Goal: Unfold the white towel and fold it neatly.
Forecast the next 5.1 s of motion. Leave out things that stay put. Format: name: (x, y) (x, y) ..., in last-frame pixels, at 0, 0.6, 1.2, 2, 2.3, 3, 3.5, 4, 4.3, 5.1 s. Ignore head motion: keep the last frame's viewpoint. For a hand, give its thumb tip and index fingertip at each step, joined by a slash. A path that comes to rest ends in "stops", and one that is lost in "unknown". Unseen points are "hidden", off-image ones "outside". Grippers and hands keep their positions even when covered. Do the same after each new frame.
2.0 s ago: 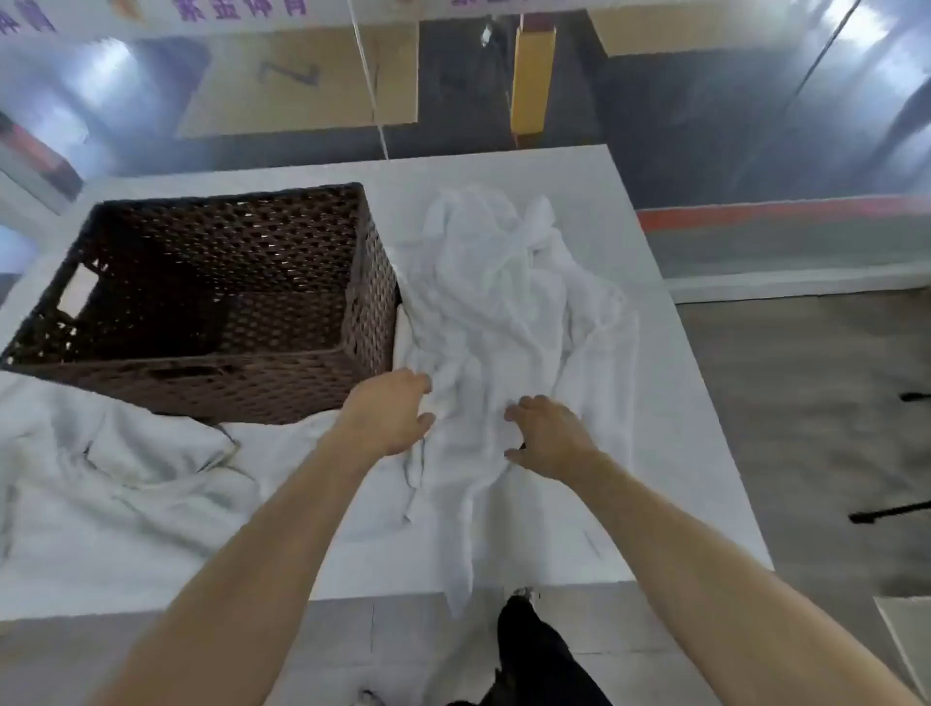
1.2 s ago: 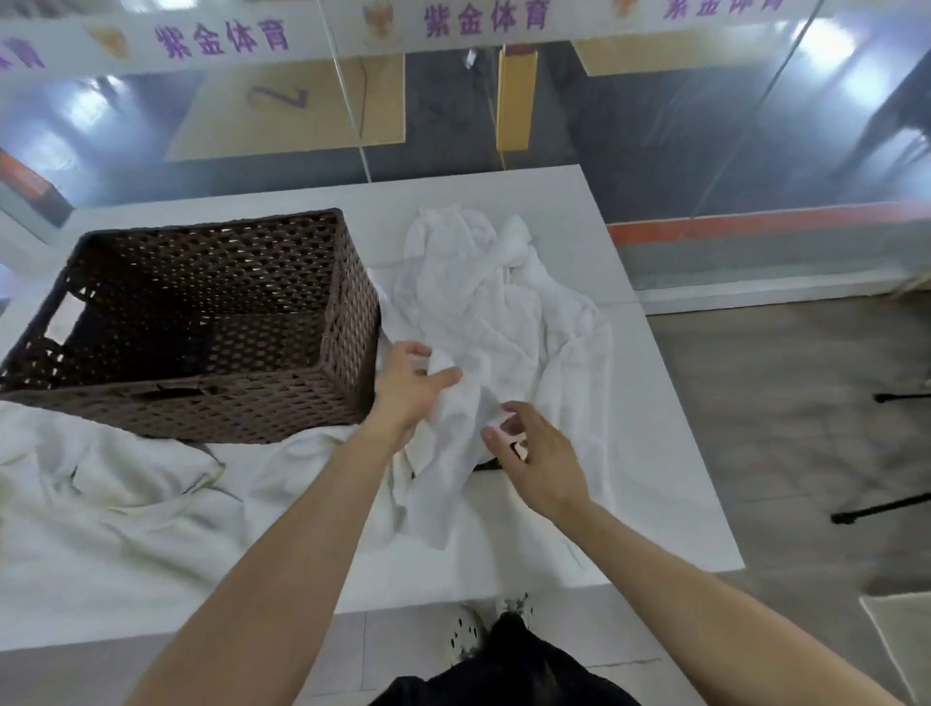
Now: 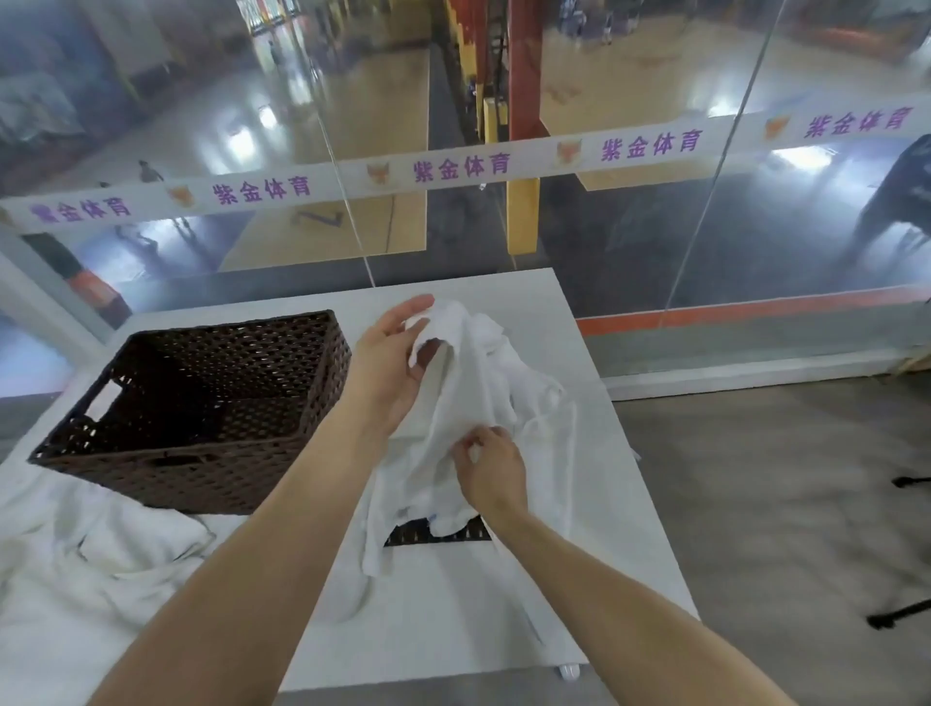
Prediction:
white towel with embossed lettering: (454, 400) (464, 373) (492, 395) (471, 79) (495, 242) (531, 534) (520, 437) (510, 452) (510, 451) (520, 378)
left hand: (426, 331)/(431, 307) (383, 335)/(380, 305) (409, 375)/(402, 383) (319, 1)/outside (367, 244)/(350, 213) (385, 550)/(365, 550) (393, 332)/(375, 339) (427, 512)/(384, 506) (403, 511)/(382, 522) (368, 360)/(372, 352)
right hand: (451, 445)/(465, 441) (564, 364)/(547, 346) (621, 406)/(613, 406) outside (647, 247)/(643, 205) (719, 537)/(726, 539) (650, 343)/(658, 314) (625, 513)/(653, 516) (642, 522)/(651, 538) (677, 342)/(684, 360)

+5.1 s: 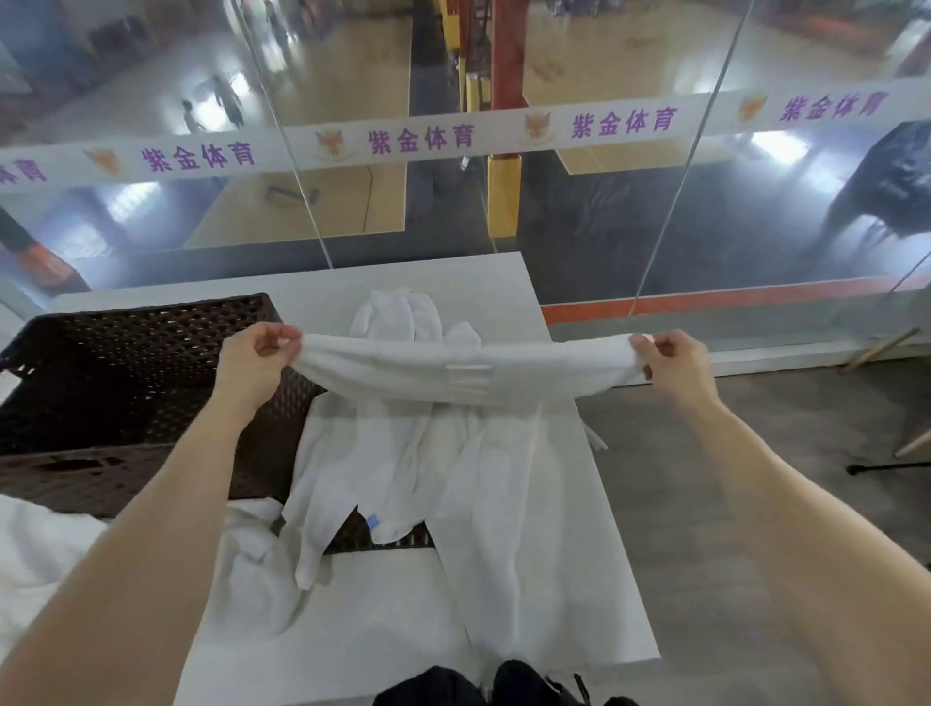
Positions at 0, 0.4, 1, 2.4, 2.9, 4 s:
white towel with embossed lettering: (468, 371) (478, 300) (461, 299) (462, 469) (454, 478) (458, 471)
left hand: (299, 350)/(302, 341) (275, 212)/(277, 181) (137, 110)/(138, 114) (335, 485)/(333, 489) (357, 419)/(347, 444) (363, 443)/(380, 433)
right hand: (636, 335)/(644, 354) (684, 224)/(695, 189) (756, 158)/(746, 159) (611, 502)/(606, 505) (528, 432)/(519, 412) (552, 440)/(556, 435)

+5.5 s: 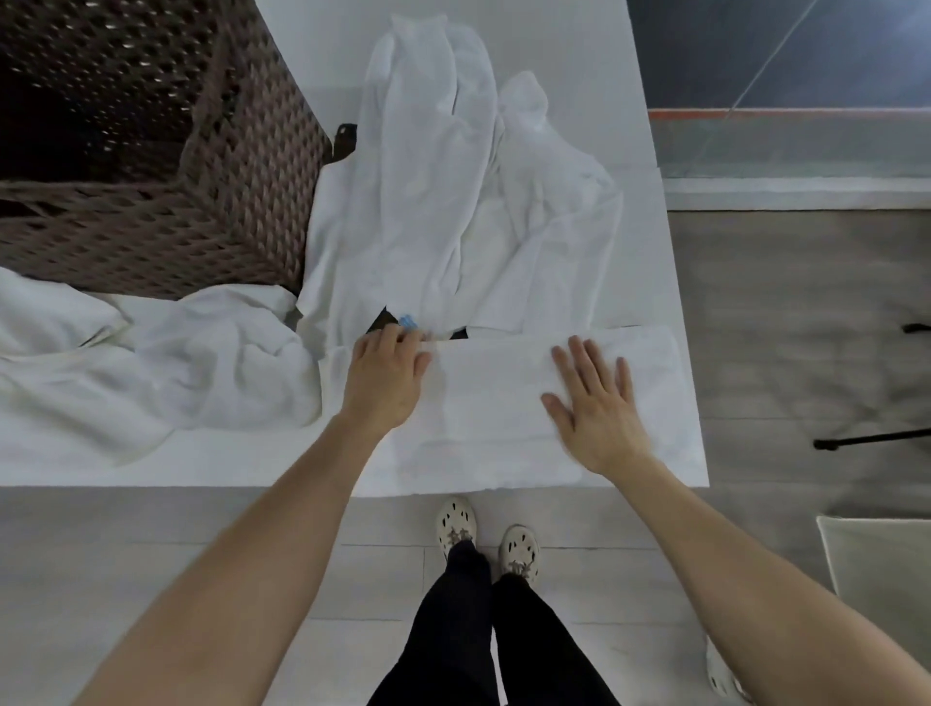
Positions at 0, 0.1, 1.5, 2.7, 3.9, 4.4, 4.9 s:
white towel with embossed lettering: (502, 412) (501, 412) (510, 414) (605, 399) (678, 355) (710, 352) (645, 398)
left hand: (421, 354)/(412, 343) (412, 348)/(395, 354) (376, 459)/(357, 417) (647, 479)/(623, 448) (583, 337)/(583, 351) (540, 351)/(545, 370) (599, 341)/(579, 356)
right hand: (551, 396)/(562, 350) (571, 379)/(573, 342) (519, 404)/(535, 352) (618, 366)/(624, 363) (698, 397)/(712, 348) (799, 331)/(793, 299) (691, 385)/(690, 393)

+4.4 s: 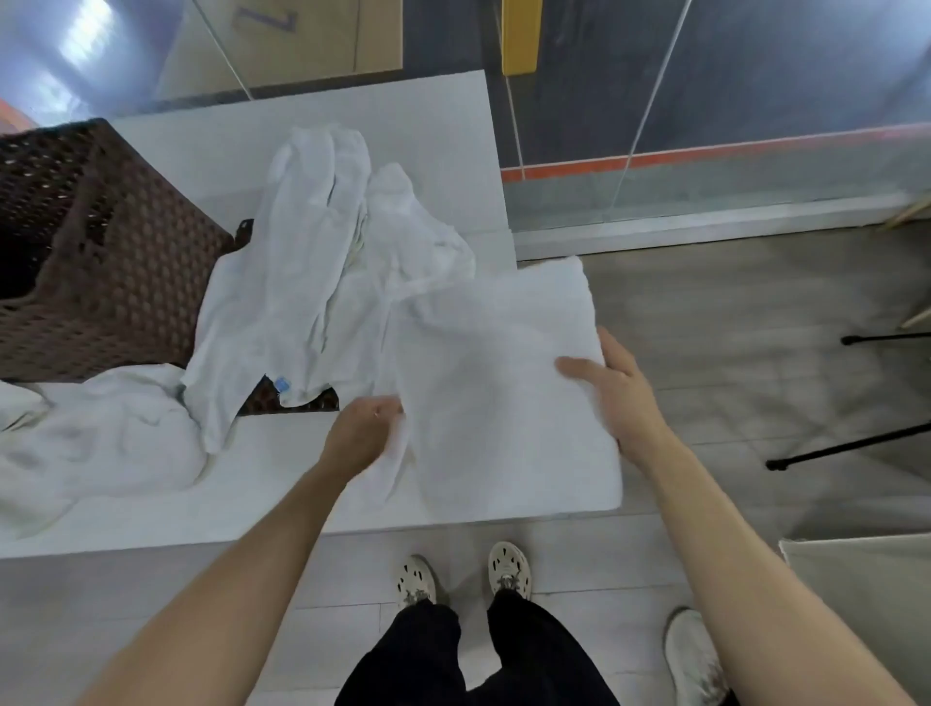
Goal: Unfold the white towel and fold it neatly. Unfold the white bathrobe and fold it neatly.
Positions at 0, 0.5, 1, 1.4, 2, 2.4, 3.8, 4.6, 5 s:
white towel with embossed lettering: (502, 390) (480, 436) (473, 434) (477, 426) (469, 426) (471, 414) stops
small white towel: (404, 255) (404, 255) (404, 255) (404, 255) (404, 255) (404, 255) (284, 275) (282, 180) (295, 208)
left hand: (392, 400)/(401, 417) (438, 387)/(437, 401) (430, 352)/(420, 375) (431, 365)/(434, 365) (419, 405)/(403, 413) (394, 397)/(364, 360) (178, 261)/(148, 239) (88, 78)/(62, 92) (168, 156)/(146, 133)
right hand: (558, 367)/(555, 339) (536, 419)/(545, 427) (531, 390)/(543, 405) (532, 393)/(540, 404) (512, 430)/(534, 384) (466, 455)/(483, 402) (247, 275)/(288, 227) (151, 44)/(227, 53) (254, 124)/(291, 123)

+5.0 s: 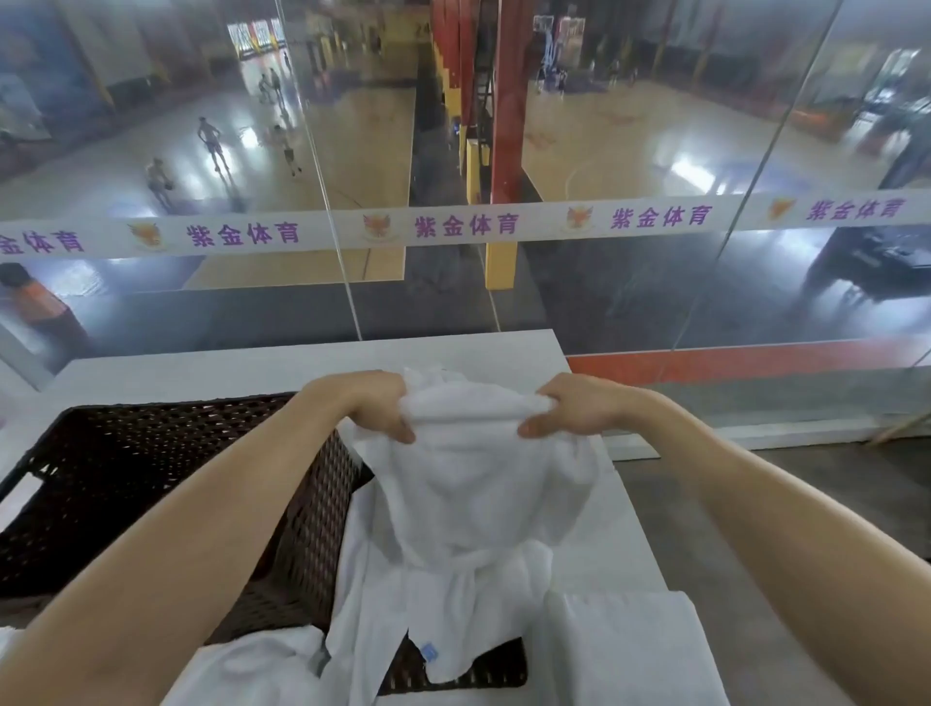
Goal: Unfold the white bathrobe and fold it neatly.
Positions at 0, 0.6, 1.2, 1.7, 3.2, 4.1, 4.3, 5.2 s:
small white towel: (473, 466) (478, 155) (451, 509) (461, 602) (443, 561) (450, 537) (453, 537) (454, 625)
left hand: (410, 438)/(398, 421) (335, 107)/(346, 72) (345, 568)/(369, 573) outside (352, 664)/(331, 681) (331, 620)/(326, 616) (331, 604)/(327, 612) outside
right hand: (520, 432)/(547, 432) (616, 116)/(608, 104) (587, 597)/(557, 585) outside (552, 660)/(538, 638) (563, 557)/(585, 531) (566, 578)/(579, 521) (600, 657)/(578, 665)

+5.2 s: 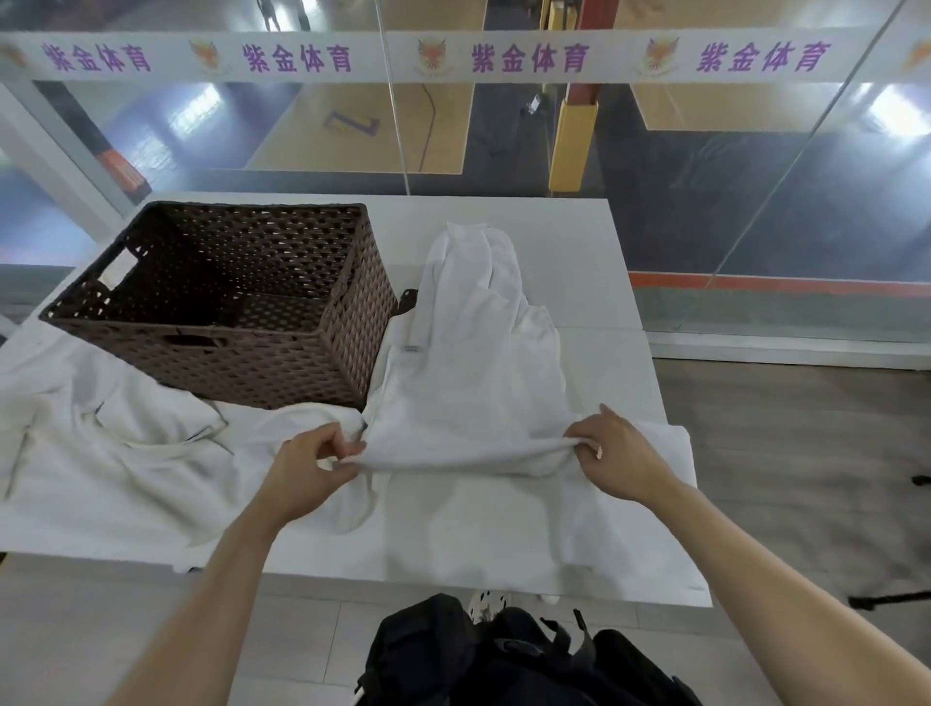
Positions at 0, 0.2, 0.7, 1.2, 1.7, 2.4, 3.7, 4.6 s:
small white towel: (465, 412) (462, 423) (469, 404) (467, 412) (465, 403) (455, 317) (591, 323) (611, 330)
left hand: (352, 471)/(336, 467) (352, 434)/(345, 433) (378, 355)/(381, 351) (404, 373)/(420, 356) (408, 377)/(417, 368) (435, 255)/(420, 258) (544, 273)/(527, 284) (601, 287)/(588, 285)
right hand: (589, 447)/(568, 450) (580, 418)/(570, 424) (560, 357)/(556, 360) (520, 381)/(520, 344) (519, 369)/(527, 367) (496, 330)/(520, 322) (630, 293)/(642, 278) (650, 308)/(636, 308)

